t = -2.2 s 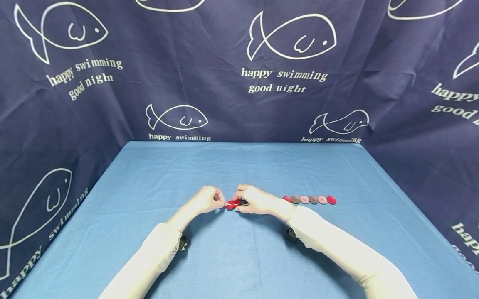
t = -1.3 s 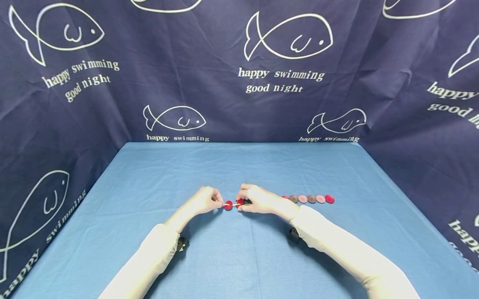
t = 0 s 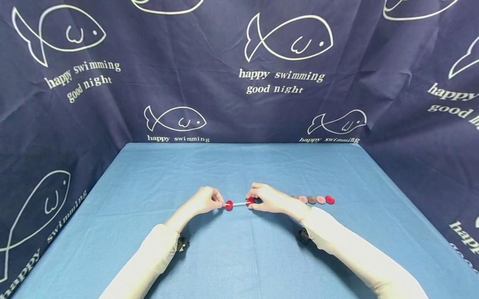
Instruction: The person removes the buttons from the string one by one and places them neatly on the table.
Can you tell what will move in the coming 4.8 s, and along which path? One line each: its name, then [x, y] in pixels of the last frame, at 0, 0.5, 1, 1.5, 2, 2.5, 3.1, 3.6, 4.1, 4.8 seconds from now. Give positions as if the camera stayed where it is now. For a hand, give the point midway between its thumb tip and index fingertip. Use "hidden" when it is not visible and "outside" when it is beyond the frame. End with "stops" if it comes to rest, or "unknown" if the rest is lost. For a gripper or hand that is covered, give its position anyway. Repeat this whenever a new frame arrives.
red button: [249, 201] [252, 201] [255, 200] [256, 200] [258, 200] [261, 201] [263, 200] [266, 199] [267, 199] [270, 200]
right hand: [252, 205] [254, 205] [258, 204] [259, 204] [262, 204] [264, 205] [267, 204] [268, 203] [270, 203] [273, 202]

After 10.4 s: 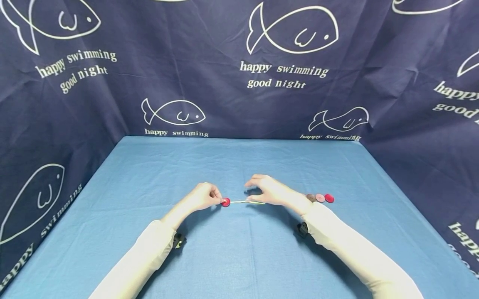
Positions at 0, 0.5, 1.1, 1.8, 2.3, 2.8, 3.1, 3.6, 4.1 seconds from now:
white string: [242, 201] [235, 203] [232, 202] [223, 202] hidden hidden hidden hidden [223, 199]
right hand: [250, 194] [244, 197] [236, 198] [228, 202] [226, 205] [225, 207] [226, 208] [227, 206] [228, 203]

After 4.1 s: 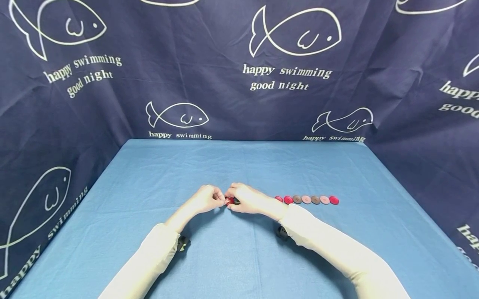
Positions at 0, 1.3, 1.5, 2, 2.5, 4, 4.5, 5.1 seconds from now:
red button: [230, 201] [231, 200] [231, 198] [231, 199] [233, 199] [241, 199] [245, 200] [249, 199]
right hand: [232, 205] [235, 204] [233, 202] [233, 202] [235, 202] [244, 202] [247, 203] [252, 203]

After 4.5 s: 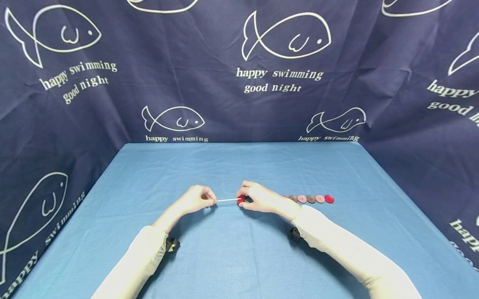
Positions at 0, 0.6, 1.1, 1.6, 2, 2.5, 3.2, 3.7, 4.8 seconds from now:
red button: [241, 200] [245, 200] [248, 199] [251, 199] [253, 198] [254, 198] [257, 198] [259, 198] [262, 198]
right hand: [243, 203] [248, 203] [250, 203] [253, 202] [254, 201] [256, 201] [260, 201] [261, 200] [265, 200]

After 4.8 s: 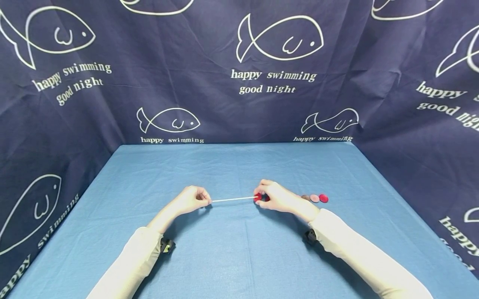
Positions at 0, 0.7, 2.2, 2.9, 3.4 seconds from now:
white string: hidden [234, 200] [226, 213] stops

